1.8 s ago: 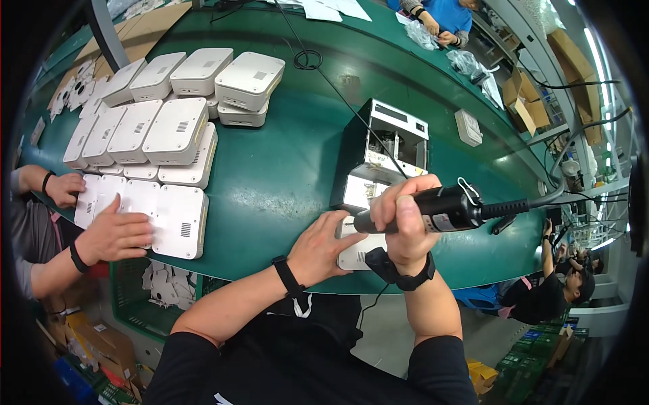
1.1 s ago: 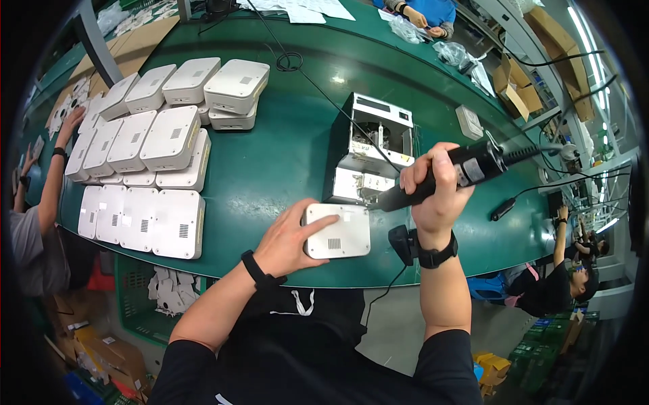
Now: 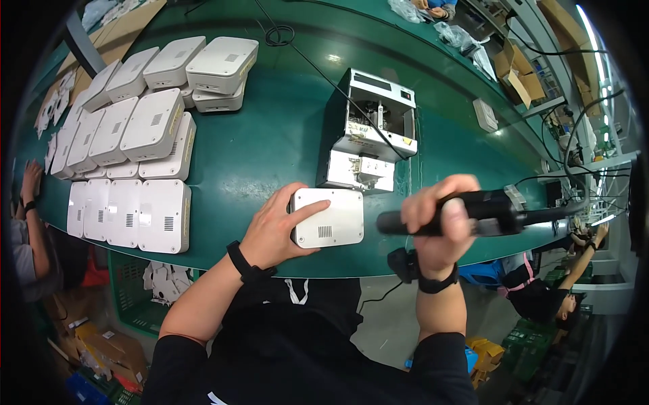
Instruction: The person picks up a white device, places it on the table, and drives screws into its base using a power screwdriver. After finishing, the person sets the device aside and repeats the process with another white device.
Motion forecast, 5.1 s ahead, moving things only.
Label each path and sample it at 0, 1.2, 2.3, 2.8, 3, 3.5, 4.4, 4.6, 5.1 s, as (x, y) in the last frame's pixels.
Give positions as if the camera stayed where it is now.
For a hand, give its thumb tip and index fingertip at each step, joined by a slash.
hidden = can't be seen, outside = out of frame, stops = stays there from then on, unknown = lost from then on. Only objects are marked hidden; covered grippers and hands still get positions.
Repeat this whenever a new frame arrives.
black power screwdriver: (454, 215) (414, 259) (413, 279) (377, 277) (375, 276) (449, 244) (441, 257) (442, 255) (469, 179)
white plastic device: (328, 218) hidden (327, 225) (321, 225) (321, 222) (259, 212) (360, 44) stops
white plastic device: (163, 216) (163, 216) (163, 216) (163, 216) (163, 216) (163, 216) (165, 218) (198, 218) (330, 239)
right hand: (448, 203)/(439, 190) (392, 262)/(397, 233) (401, 289)/(399, 243) (351, 292)/(368, 248) (354, 289)/(366, 245) (472, 243)/(460, 224) (448, 254)/(443, 239) (442, 251)/(441, 235) (473, 154)/(464, 149)

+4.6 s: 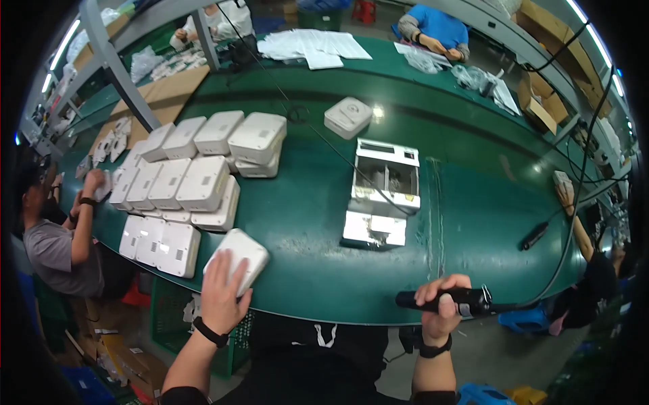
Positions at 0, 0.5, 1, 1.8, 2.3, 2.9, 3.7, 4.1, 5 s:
black power screwdriver: (446, 301) (451, 225) (420, 186) (440, 242) (433, 249) (446, 227) (416, 233) (440, 228) (394, 241)
white plastic device: (237, 261) (345, 287) (347, 279) (346, 280) (348, 279) (352, 278) (353, 276) (361, 276) (368, 276)
left hand: (247, 290)/(241, 258) (331, 310)/(347, 273) (336, 303)/(350, 264) (337, 303)/(350, 265) (336, 303)/(350, 264) (342, 300)/(357, 265) (345, 300)/(359, 263) (350, 300)/(366, 264) (358, 299)/(372, 268)
right hand: (444, 296)/(448, 282) (450, 202)/(445, 198) (409, 163)/(408, 168) (438, 222)/(431, 218) (426, 235)/(425, 230) (442, 205)/(436, 199) (413, 218)/(409, 215) (439, 209)/(431, 203) (381, 231)/(384, 221)

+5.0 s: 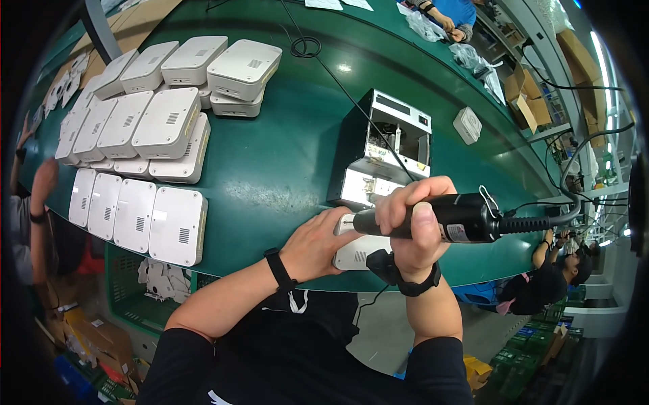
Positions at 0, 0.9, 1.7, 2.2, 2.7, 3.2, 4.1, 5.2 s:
black power screwdriver: (430, 219) (462, 187) (442, 267) (467, 187) (438, 279) (423, 283) (426, 295) (476, 281)
white plastic device: (362, 243) (338, 247) (338, 243) (342, 244) (334, 241) (333, 240) (336, 243) (291, 258)
left hand: (343, 265)/(363, 232) (315, 263)/(332, 224) (312, 261)/(333, 221) (317, 262)/(336, 221) (319, 260)/(335, 219) (320, 260)/(336, 221) (326, 261)/(342, 221) (282, 259)/(286, 235)
right hand: (420, 206)/(416, 193) (466, 166)/(455, 162) (445, 262)/(437, 247) (482, 170)/(470, 163) (445, 283)/(431, 254) (415, 286)/(410, 259) (438, 298)/(423, 260) (510, 288)/(493, 264)

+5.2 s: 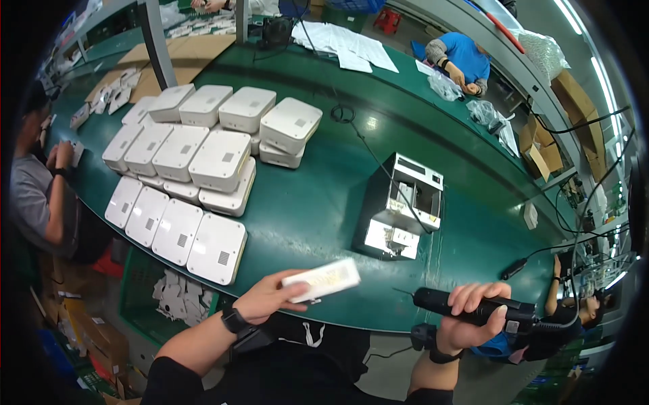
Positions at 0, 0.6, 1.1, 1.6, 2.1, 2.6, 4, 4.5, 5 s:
black power screwdriver: (475, 309) (452, 320) (456, 317) (459, 306) (478, 237) (474, 262) (463, 249) (448, 254) (465, 231)
white plastic device: (322, 279) (366, 156) (408, 146) stops
white plastic device: (217, 248) (217, 248) (217, 249) (345, 286) (370, 290) stops
left hand: (309, 289)/(313, 271) (327, 176)/(326, 175) (243, 271)/(226, 237) (317, 308)/(347, 285) (339, 313)/(371, 279) (338, 308)/(368, 273) (340, 308)/(366, 281) stops
right hand: (505, 312)/(490, 294) (454, 317)/(452, 307) (461, 316)/(455, 305) (467, 298)/(462, 294) (481, 212)/(468, 211) (484, 243)/(472, 240) (476, 229)/(458, 224) (453, 240)/(439, 235) (480, 213)/(467, 209)

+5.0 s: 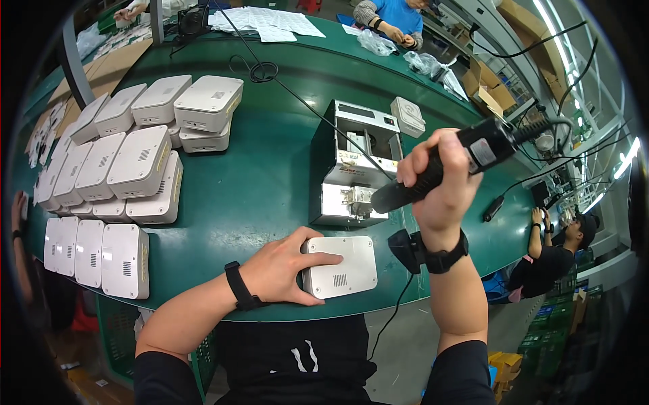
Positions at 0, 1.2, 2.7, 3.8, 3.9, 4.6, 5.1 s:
black power screwdriver: (446, 164) (394, 205) (458, 255) (436, 265) (437, 267) (463, 183) (428, 266)
white plastic device: (341, 266) (334, 264) (344, 255) (334, 257) (334, 257) (338, 255) (328, 254)
left hand: (320, 300)/(339, 261) (319, 298)/(341, 260) (314, 290)/(336, 253) (315, 288)/(336, 250) stops
right hand: (460, 137)/(441, 138) (373, 196)/(372, 185) (471, 242)/(451, 236) (458, 259)/(433, 244) (454, 261)/(430, 246) (482, 152)/(458, 151) (465, 260)/(425, 235)

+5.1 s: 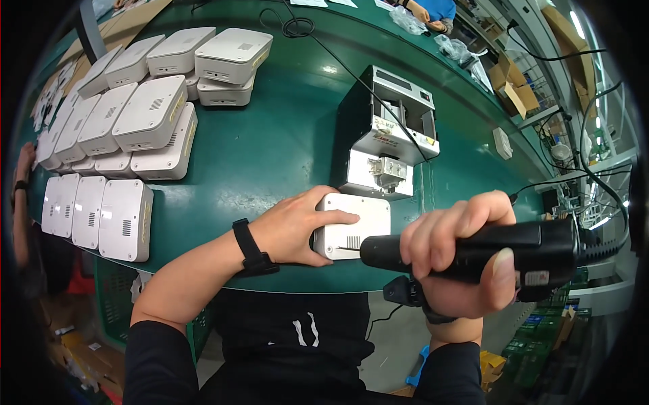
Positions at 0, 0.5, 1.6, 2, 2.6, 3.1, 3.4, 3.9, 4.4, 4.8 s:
black power screwdriver: (475, 253) (438, 269) (466, 243) (472, 260) (475, 234) (520, 187) (486, 155) (480, 192) (477, 196) (474, 189)
white plastic device: (354, 227) (352, 229) (320, 99) (406, 52) stops
white plastic device: (125, 220) (125, 220) (125, 220) (125, 220) (293, 248) (355, 239) (349, 237) stops
left hand: (327, 259)/(358, 219) (330, 260)/(358, 221) (266, 112)/(288, 131) (212, 218)/(190, 172) (264, 287)/(290, 256) (322, 276)/(354, 226) (317, 274)/(349, 223) (318, 271)/(353, 221) unknown
right hand: (516, 252)/(472, 220) (431, 284)/(416, 237) (464, 231)/(465, 225) (480, 249)/(474, 243) (481, 220)/(478, 209) (539, 163)/(517, 154) (498, 122)/(476, 123) (488, 168)/(470, 165) (480, 177)/(466, 173) (480, 168)/(466, 166)

